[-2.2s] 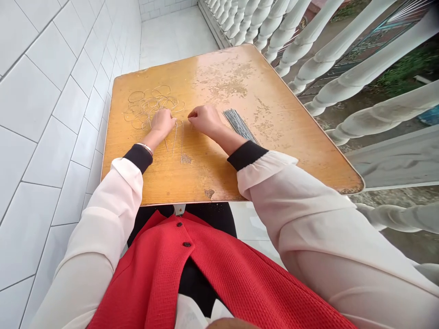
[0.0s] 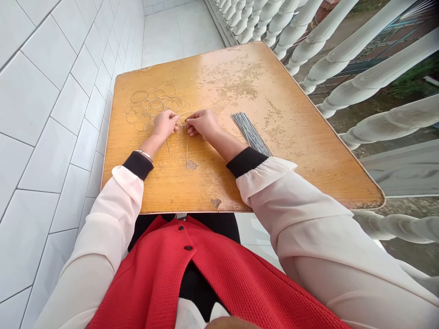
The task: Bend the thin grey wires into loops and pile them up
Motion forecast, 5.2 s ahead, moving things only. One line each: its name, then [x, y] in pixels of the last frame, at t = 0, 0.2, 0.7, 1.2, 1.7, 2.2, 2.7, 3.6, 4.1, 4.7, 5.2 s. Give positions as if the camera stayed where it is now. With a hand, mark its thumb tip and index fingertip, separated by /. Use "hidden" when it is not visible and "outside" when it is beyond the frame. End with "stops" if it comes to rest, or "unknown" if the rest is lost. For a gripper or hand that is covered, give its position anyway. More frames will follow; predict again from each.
thin grey wire with a hooked end: [187, 143] [184, 142] [183, 137] [180, 134] [180, 141] [175, 145] [174, 137] [173, 137] [172, 137] [172, 138] [173, 145]
left hand: [177, 116]/[177, 120] [174, 115]/[173, 118] [167, 125]/[169, 127] [172, 123]/[174, 125] [174, 123]/[176, 123] [176, 116]/[179, 120] [175, 120]/[178, 121] [173, 117]/[175, 119] [174, 118]/[175, 119] [178, 119]/[176, 120] [177, 128]/[180, 117]
right hand: [186, 122]/[186, 122] [185, 125]/[184, 124] [225, 112]/[219, 113] [186, 117]/[179, 116] [183, 118]/[179, 122] [182, 116]/[177, 117] [180, 116]/[179, 120] [181, 111]/[180, 117] [179, 117]/[180, 120] [180, 116]/[183, 119] [185, 120]/[183, 123]

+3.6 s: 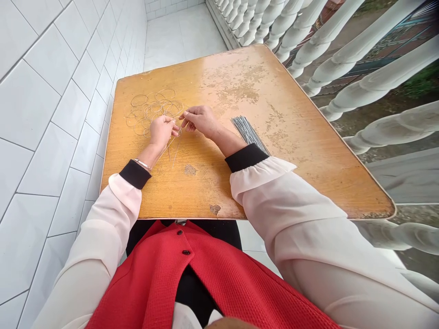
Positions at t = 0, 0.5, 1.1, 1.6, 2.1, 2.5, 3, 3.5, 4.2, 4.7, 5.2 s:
thin grey wire with a hooked end: [173, 141] [171, 141] [172, 142] [173, 149] [174, 145] [174, 147] [177, 146] [181, 149] [186, 146] [183, 147] [177, 147]
left hand: [173, 121]/[174, 123] [174, 121]/[175, 123] [178, 123]/[176, 124] [177, 131]/[180, 120] [178, 126]/[180, 123] [176, 125]/[176, 130] [178, 126]/[178, 130] [176, 128]/[179, 126] [177, 126]/[179, 131] [176, 123]/[178, 127] [174, 123]/[177, 128]
right hand: [181, 115]/[180, 121] [180, 121]/[180, 124] [180, 120]/[183, 123] [185, 124]/[183, 127] [178, 120]/[182, 121] [178, 120]/[182, 120] [177, 120]/[182, 120] [181, 126]/[185, 123] [179, 121]/[183, 122] stops

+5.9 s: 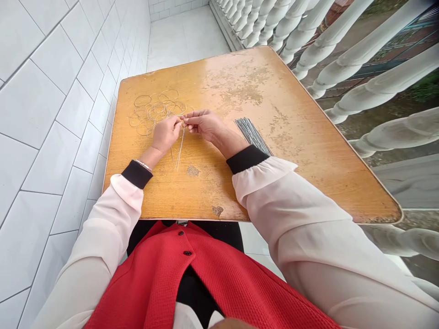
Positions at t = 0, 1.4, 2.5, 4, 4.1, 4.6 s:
left hand: [179, 123]/[181, 128] [182, 120]/[179, 127] [177, 115]/[180, 118] [178, 107]/[175, 118] stops
right hand: [182, 123]/[182, 120] [181, 126]/[187, 126] [181, 115]/[185, 118] [178, 117]/[184, 121] stops

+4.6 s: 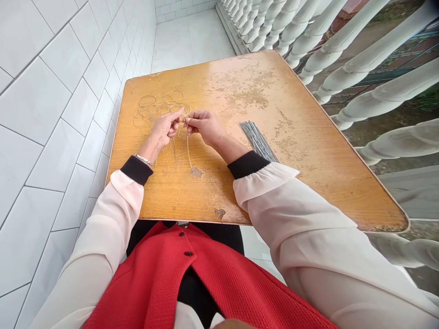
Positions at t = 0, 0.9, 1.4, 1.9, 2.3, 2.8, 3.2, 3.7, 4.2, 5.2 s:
thin grey wire with a hooked end: [188, 145] [187, 145] [188, 145] [188, 146] [188, 147] [188, 146] [187, 149] [184, 148] [182, 139] [201, 155]
left hand: [181, 109]/[179, 121] [178, 107]/[182, 120] [181, 115]/[181, 120] [180, 114]/[180, 121] [180, 113]/[180, 119] [175, 117]/[181, 116] [177, 122]/[179, 123] [173, 120]/[175, 122] [173, 133]/[176, 132] [184, 120]/[185, 124]
right hand: [181, 119]/[186, 124] [181, 117]/[186, 123] [182, 116]/[188, 120] [183, 117]/[188, 120] [184, 117]/[188, 120] [185, 119]/[186, 120] [183, 120]/[185, 124] [189, 131]/[188, 131] [188, 140]/[186, 142] [194, 136]/[192, 133]

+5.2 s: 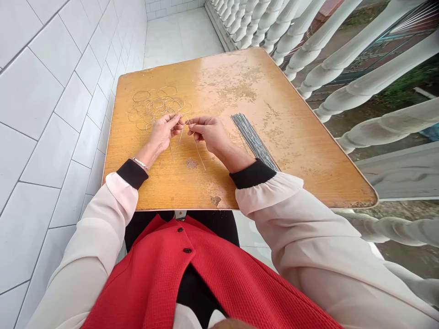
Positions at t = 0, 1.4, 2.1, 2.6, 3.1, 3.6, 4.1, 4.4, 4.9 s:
thin grey wire with a hooked end: [197, 148] [194, 149] [194, 150] [192, 151] [187, 150] [189, 150] [189, 149] [189, 144] [189, 139]
left hand: [179, 114]/[180, 118] [185, 124]/[184, 127] [183, 121]/[184, 126] [180, 120]/[181, 123] [179, 115]/[182, 119] [182, 126]/[182, 124] [179, 124]/[180, 125] [176, 124]/[177, 122] [171, 119]/[173, 117]
right hand: [189, 130]/[187, 126] [189, 126]/[189, 129] [188, 126]/[187, 128] [188, 125]/[188, 130] [184, 124]/[187, 130] [186, 130]/[185, 129] [190, 137]/[186, 128] [194, 133]/[187, 125] [206, 121]/[200, 115]

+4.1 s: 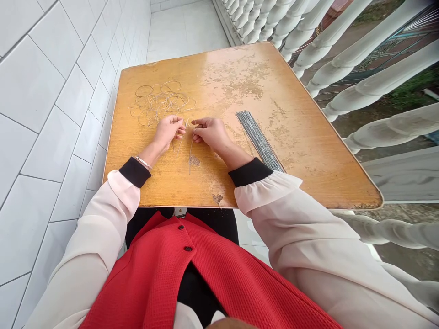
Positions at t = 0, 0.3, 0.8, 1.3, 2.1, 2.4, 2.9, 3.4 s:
thin grey wire with a hooked end: [191, 146] [192, 141] [192, 136] [192, 136] [191, 131] stops
left hand: [182, 121]/[183, 122] [178, 120]/[180, 119] [173, 115]/[176, 113] [177, 132]/[179, 134] [191, 150]/[186, 149] [193, 150]/[189, 146] [193, 147]/[192, 146] [190, 149]/[192, 150]
right hand: [192, 134]/[189, 125] [196, 130]/[190, 122] [209, 118]/[204, 112] [221, 144]/[217, 147] [188, 116]/[189, 119] [189, 111]/[191, 114] [190, 113]/[196, 112] [191, 116]/[196, 114]

